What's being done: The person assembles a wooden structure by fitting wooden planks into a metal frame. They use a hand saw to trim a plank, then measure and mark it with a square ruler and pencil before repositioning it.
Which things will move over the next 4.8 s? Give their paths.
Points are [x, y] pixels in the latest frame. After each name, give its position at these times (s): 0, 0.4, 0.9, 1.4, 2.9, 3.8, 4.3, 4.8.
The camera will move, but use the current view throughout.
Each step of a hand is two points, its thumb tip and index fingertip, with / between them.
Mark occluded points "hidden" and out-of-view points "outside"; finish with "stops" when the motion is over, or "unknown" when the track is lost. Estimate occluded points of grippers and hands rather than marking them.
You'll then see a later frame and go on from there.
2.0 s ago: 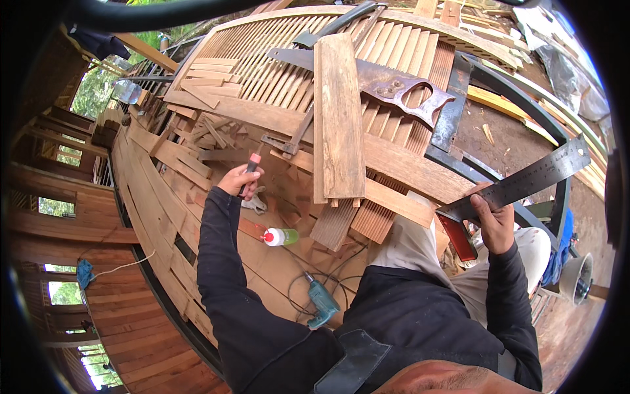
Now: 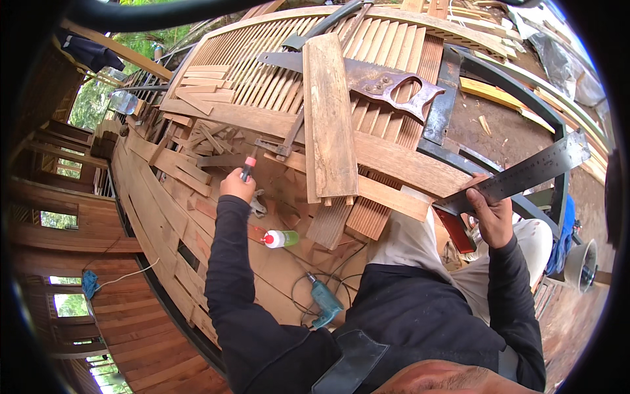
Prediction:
steel try square with orange handle: [507, 184] [506, 182] [505, 183] [506, 182] [554, 206] [511, 134] [443, 113] [409, 122]
wide wooden plank with tenons: [330, 118] [330, 118] [330, 118] [330, 118] [330, 118] [330, 118] [330, 118] [322, 106]
left hand: [252, 177]/[250, 176] [255, 176]/[250, 173] [254, 176]/[248, 171] [252, 176]/[245, 168] [451, 208]/[457, 166] [457, 210]/[461, 168] [450, 230]/[455, 184] [341, 161]/[300, 147]
right hand: [468, 194]/[466, 190] [467, 192]/[467, 185] [468, 192]/[468, 186] [469, 192]/[470, 179] [561, 196]/[554, 194] [499, 134]/[493, 130] [434, 102]/[428, 109] [410, 95]/[415, 115]

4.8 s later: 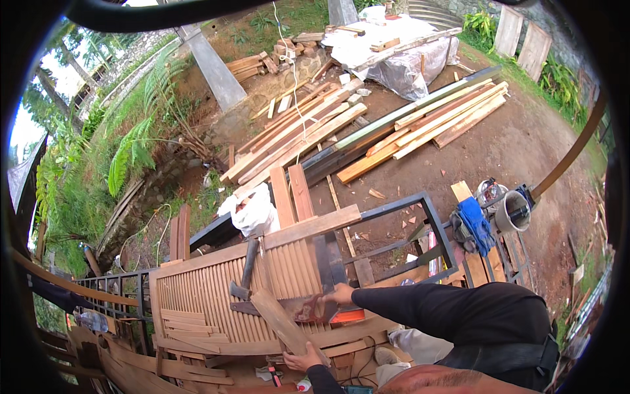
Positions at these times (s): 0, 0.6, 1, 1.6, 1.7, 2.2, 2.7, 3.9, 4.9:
steel try square with orange handle: [328, 286] [339, 284] [355, 367] [330, 381] [343, 379] [389, 346] hidden [321, 362] [321, 362]
hand saw with brown handle: [295, 309] [280, 330] outside [300, 378] [306, 375] [344, 353] [341, 342] hidden hidden
wide wooden plank with tenons: [282, 325] [302, 371] outside outside outside [352, 369] [343, 357] hidden [324, 373]
black-handled hatchet: [247, 270] [247, 270] [247, 270] [247, 270] hidden hidden hidden [250, 277] [319, 387]
left hand: [312, 344]/[288, 350] [340, 383]/[323, 383] outside outside [383, 391]/[382, 391] [377, 364]/[371, 373] [378, 366]/[370, 369] [409, 390]/[406, 389] [402, 391]/[398, 389]
right hand: [321, 298]/[330, 301] [332, 314]/[334, 317] outside [336, 381]/[329, 382] [344, 377]/[338, 376] [368, 351]/[371, 347] [374, 353]/[377, 349] [255, 272]/[248, 270] [334, 391]/[333, 379]

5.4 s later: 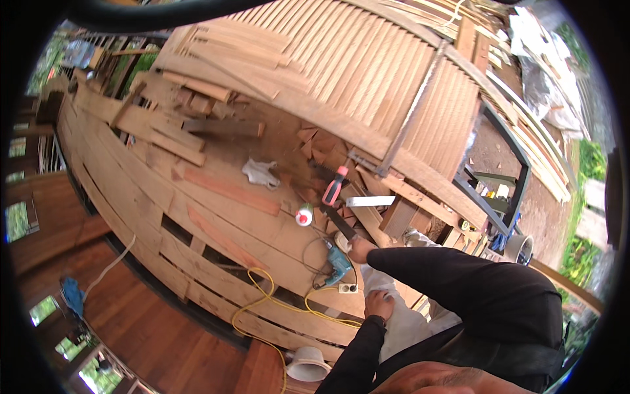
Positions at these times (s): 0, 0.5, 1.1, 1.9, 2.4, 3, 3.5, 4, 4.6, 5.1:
louvered wooden panel: [345, 69] [345, 69] [361, 67] [389, 70] [386, 59] [406, 38] [434, 23] [468, 23] [451, 10] [496, 134]
bar clamp with pink handle: [335, 186] [335, 186] [335, 186] [333, 187] [343, 187] [369, 139] [391, 102] [497, 79] hidden hidden
left hand: [391, 297]/[386, 291] [360, 269]/[358, 269] [372, 174]/[364, 180] [403, 177]/[396, 187] [419, 176]/[409, 183] [424, 138]/[415, 148] [412, 129]/[406, 147] [426, 182]/[422, 180] unknown
right hand: [348, 252]/[349, 246] [458, 198]/[453, 193] [485, 97]/[488, 98] [499, 91]/[505, 99] [509, 89]/[514, 95] [533, 63]/[534, 68] [565, 85]/[568, 79] [572, 144]/[584, 132] [568, 183]/[590, 170] [594, 229]/[599, 224]

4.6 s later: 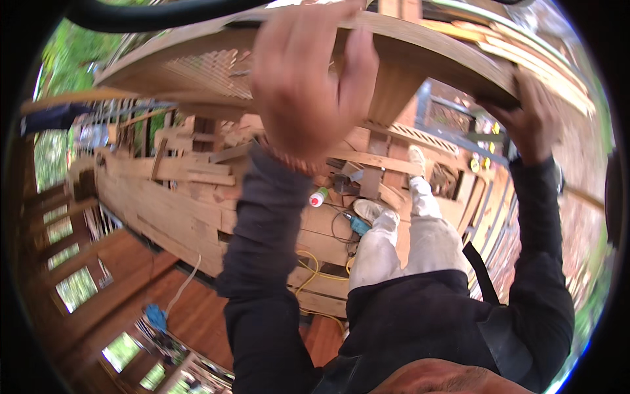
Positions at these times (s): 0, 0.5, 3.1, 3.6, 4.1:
teal electric drill: [358, 225] [358, 225] [363, 225] [436, 240] [507, 285]
louvered wooden panel: [246, 79] [461, 96] hidden [393, 114] [311, 120]
left hand: [365, 41]/[350, 14] [455, 98]/[436, 57] unknown
right hand: [486, 98]/[514, 69] [541, 140]/[550, 132] [351, 236]/[353, 236] [416, 251]/[420, 249] [484, 304]/[492, 291]

